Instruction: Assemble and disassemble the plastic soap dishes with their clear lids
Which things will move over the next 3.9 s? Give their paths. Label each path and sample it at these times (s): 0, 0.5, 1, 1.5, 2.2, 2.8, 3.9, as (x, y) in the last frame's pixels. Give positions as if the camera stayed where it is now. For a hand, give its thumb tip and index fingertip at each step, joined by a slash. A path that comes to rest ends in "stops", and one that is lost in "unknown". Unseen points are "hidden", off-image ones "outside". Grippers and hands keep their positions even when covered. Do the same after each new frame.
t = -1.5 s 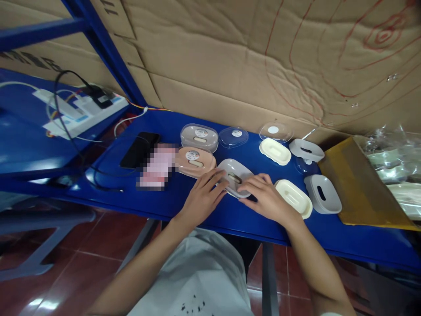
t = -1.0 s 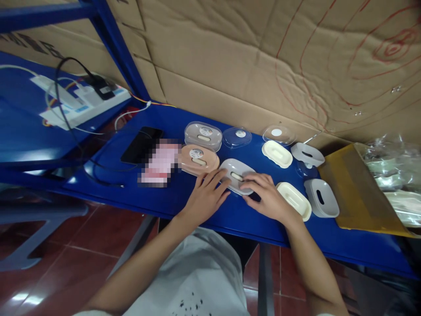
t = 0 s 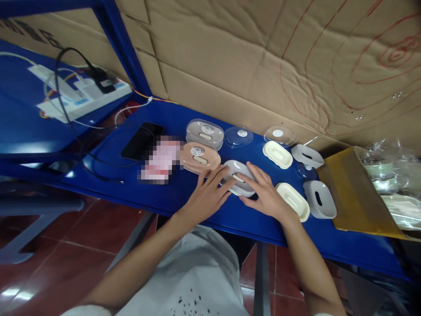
grey slotted soap tray: (239, 178) (239, 181) (242, 189) (241, 186) (243, 186) (237, 173) (246, 138)
clear lid with sticker: (239, 136) (239, 136) (244, 154) (247, 161) (245, 183) (239, 171) (249, 135)
left hand: (228, 190)/(235, 181) (230, 194)/(233, 189) (232, 200)/(236, 193) (229, 195)/(236, 190) (229, 191)/(236, 179) (229, 190)/(238, 172) (228, 194)/(236, 189)
right hand: (242, 196)/(236, 176) (249, 161)/(244, 145) (249, 172)/(246, 152) (253, 174)/(254, 154) (247, 202)/(250, 172) (241, 192)/(249, 159) (275, 175)/(271, 167)

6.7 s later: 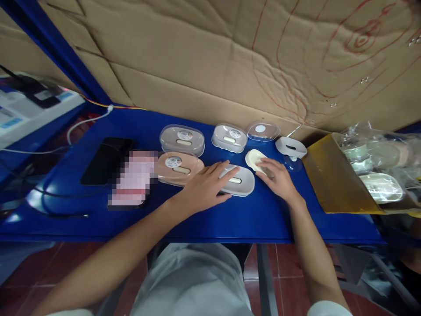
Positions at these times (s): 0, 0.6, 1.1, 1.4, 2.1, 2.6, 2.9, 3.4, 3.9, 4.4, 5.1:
grey slotted soap tray: (236, 180) (237, 182) (236, 184) (236, 183) (230, 185) (231, 186) (232, 186) (236, 184) (228, 166) (222, 156) (222, 156)
grey slotted soap tray: (291, 147) (291, 147) (291, 147) (291, 147) (291, 147) (291, 147) (291, 147) (291, 147) (291, 147) (286, 148) (253, 185)
clear lid with sticker: (293, 163) (292, 165) (286, 164) (237, 180) (231, 182) (232, 183) (232, 183) (237, 180) (229, 163) (224, 152) (224, 152)
cream soap dish base: (259, 162) (261, 165) (261, 165) (261, 165) (261, 165) (261, 165) (261, 165) (261, 165) (260, 166) (264, 174) hidden
left hand: (227, 193)/(237, 169) (228, 193)/(237, 173) (225, 195)/(238, 165) (226, 194)/(237, 156) (227, 198)/(235, 167) (226, 199)/(234, 166) (225, 199)/(234, 167) (228, 196)/(237, 169) (221, 176)/(232, 169) (241, 194)/(252, 181) (239, 197)/(246, 189)
right hand: (256, 173)/(255, 166) (283, 163)/(291, 162) (279, 173)/(285, 163) (241, 199)/(237, 183) (236, 198)/(225, 184) (234, 202)/(224, 186) (235, 202)/(226, 183) (251, 187)/(242, 170) (263, 170)/(261, 164) (285, 160)/(284, 151) (258, 183)/(250, 174)

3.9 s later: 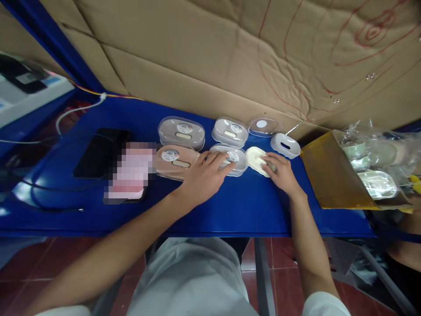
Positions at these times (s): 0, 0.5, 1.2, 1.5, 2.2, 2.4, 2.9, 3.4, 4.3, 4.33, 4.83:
pink slotted soap tray: (178, 163) (178, 163) (178, 163) (178, 163) (178, 163) (178, 163) (178, 163) (184, 164) (208, 177) (208, 177) (214, 178)
grey slotted soap tray: (228, 161) (223, 150) stops
grey slotted soap tray: (285, 146) (287, 145) (255, 180) (251, 181) (253, 174) (253, 173) (251, 173) (277, 161) (281, 168) stops
clear lid with sticker: (176, 159) (176, 159) (176, 159) (176, 159) (176, 159) (176, 159) (176, 159) (182, 161) (207, 173) (207, 173) (214, 175)
clear lid with sticker: (230, 157) (225, 146) stops
clear lid with sticker: (263, 126) (263, 126) (263, 126) (264, 126) (267, 154) (251, 174) (250, 173) (276, 159) (279, 164) stops
cream soap dish base: (260, 162) (265, 169) hidden hidden hidden hidden hidden hidden hidden hidden hidden
left hand: (222, 170)/(233, 164) (241, 189)/(253, 176) (239, 192)/(246, 184) (238, 191)/(237, 187) (236, 188)/(245, 173) (236, 188)/(246, 170) (236, 189)/(243, 171) (184, 179)/(190, 164) (209, 191)/(223, 181) (209, 191)/(223, 181) (214, 192)/(231, 182)
right hand: (263, 165)/(260, 159) (285, 156)/(284, 147) (259, 178)/(251, 169) (264, 135)/(267, 117) (262, 168)/(264, 151) (251, 190)/(252, 167) (247, 193)/(243, 166) (270, 173)/(270, 155) (265, 175)/(269, 153) (265, 175)/(269, 153) (260, 178)/(264, 153)

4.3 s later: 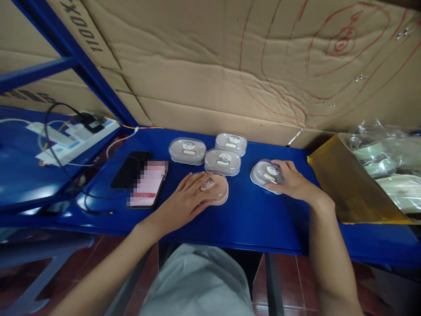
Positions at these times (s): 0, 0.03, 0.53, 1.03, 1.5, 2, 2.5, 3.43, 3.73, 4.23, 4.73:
pink slotted soap tray: (209, 188) (209, 188) (215, 188) (215, 187) (213, 213) stops
grey slotted soap tray: (187, 152) (187, 152) (187, 152) (187, 152) (187, 152) (188, 152) (193, 151) (202, 151) (205, 150) (200, 155) (202, 156)
grey slotted soap tray: (222, 162) (222, 162) (222, 162) (222, 162) (222, 162) (222, 162) (222, 162) (222, 162) (222, 162) (217, 181) (217, 180)
grey slotted soap tray: (268, 176) (268, 176) (266, 176) (259, 181) stops
clear lid with sticker: (209, 184) (209, 184) (215, 186) (215, 179) (228, 185) (230, 213) stops
clear lid with sticker: (188, 147) (188, 147) (188, 147) (188, 147) (188, 147) (187, 147) (187, 144) (187, 137) stops
clear lid with sticker: (232, 141) (232, 141) (232, 141) (232, 141) (232, 141) (232, 141) (231, 137) (243, 134) (254, 152) stops
clear lid with sticker: (224, 158) (224, 158) (224, 158) (224, 158) (222, 155) (244, 153) (253, 173) stops
clear lid with sticker: (270, 172) (270, 172) (267, 173) (268, 169) (297, 170) stops
left hand: (208, 200)/(221, 191) (208, 200)/(221, 191) (213, 201)/(229, 192) (215, 191)/(220, 174) (231, 197)/(235, 174) (196, 157)/(202, 136) unknown
right hand: (266, 185)/(270, 163) (266, 185)/(270, 163) (263, 189)/(264, 163) (264, 176)/(265, 159) (229, 169)/(224, 154) (250, 141)/(246, 145) (230, 151)/(228, 135) (245, 140)/(241, 136) (230, 154)/(225, 148) (234, 143)/(231, 138) (252, 140)/(245, 138)

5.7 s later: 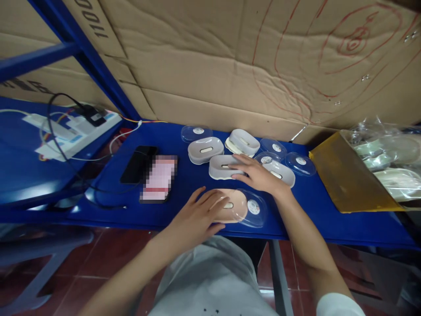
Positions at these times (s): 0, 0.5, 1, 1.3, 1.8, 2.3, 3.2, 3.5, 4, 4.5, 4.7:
pink slotted soap tray: (225, 205) (231, 185) (229, 174) (220, 157) (220, 168) (221, 168) (220, 172) (242, 184) (258, 191) stops
grey slotted soap tray: (226, 167) (237, 149) (238, 153) (236, 153) (236, 153) (236, 153) (236, 153) (236, 153) (248, 152) (275, 154) (275, 154)
grey slotted soap tray: (279, 173) (279, 173) (279, 173) (280, 174) (290, 164) (302, 155) (297, 154) stops
cream soap dish base: hidden (246, 200) (246, 200) (246, 200) (241, 201) (234, 200) (209, 210) (199, 206) (212, 194) (223, 196) (223, 196)
left hand: (221, 219)/(231, 202) (232, 196)/(233, 192) (226, 180)/(227, 180) (220, 167)/(220, 165) (230, 195)/(234, 183) (250, 236)/(255, 212) (200, 222)/(205, 207) (194, 222)/(199, 206) (209, 210)/(214, 194) (207, 157)/(209, 149) (209, 151)/(209, 147)
right hand: (233, 177)/(227, 166) (241, 156)/(238, 152) (258, 156)/(251, 153) (276, 185)/(275, 174) (294, 164)/(286, 165) (298, 167)/(295, 159) (229, 191)/(220, 183) (248, 193)/(240, 189) (260, 160)/(258, 157) (294, 156)/(290, 157) (297, 155)/(294, 154)

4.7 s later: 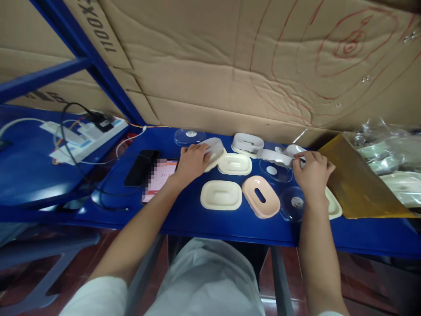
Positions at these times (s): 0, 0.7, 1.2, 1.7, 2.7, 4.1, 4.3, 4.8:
pink slotted soap tray: (261, 196) (260, 204) (257, 191) (227, 211) (222, 208) (246, 195) (253, 187) (241, 171)
grey slotted soap tray: (276, 157) (271, 170) stops
clear lid with sticker: (293, 204) (293, 204) (293, 204) (293, 204) (279, 211) (246, 192) (254, 184) (242, 169)
cream soap dish base: (333, 204) (333, 204) (333, 204) (333, 204) (333, 204) (320, 200) (300, 217) (246, 205)
cream soap dish base: (221, 195) (221, 195) (209, 213) (217, 223) hidden hidden hidden hidden
cream soap dish base: (214, 162) (215, 169) (213, 169) (213, 169) (213, 169) (213, 169) (213, 169) (206, 168)
left hand: (210, 154)/(210, 150) (216, 171)/(220, 162) (204, 233)/(215, 219) (216, 230)/(217, 201) (212, 224)/(216, 210) (238, 208)/(239, 191) (248, 200)/(248, 184) (218, 195)/(220, 179)
right hand: (298, 158)/(296, 157) (235, 187)/(230, 183) (251, 209)/(246, 195) (242, 231)/(226, 225) (278, 232)/(278, 209) (312, 214)/(317, 205) (301, 239)/(295, 227) (255, 228)/(242, 223)

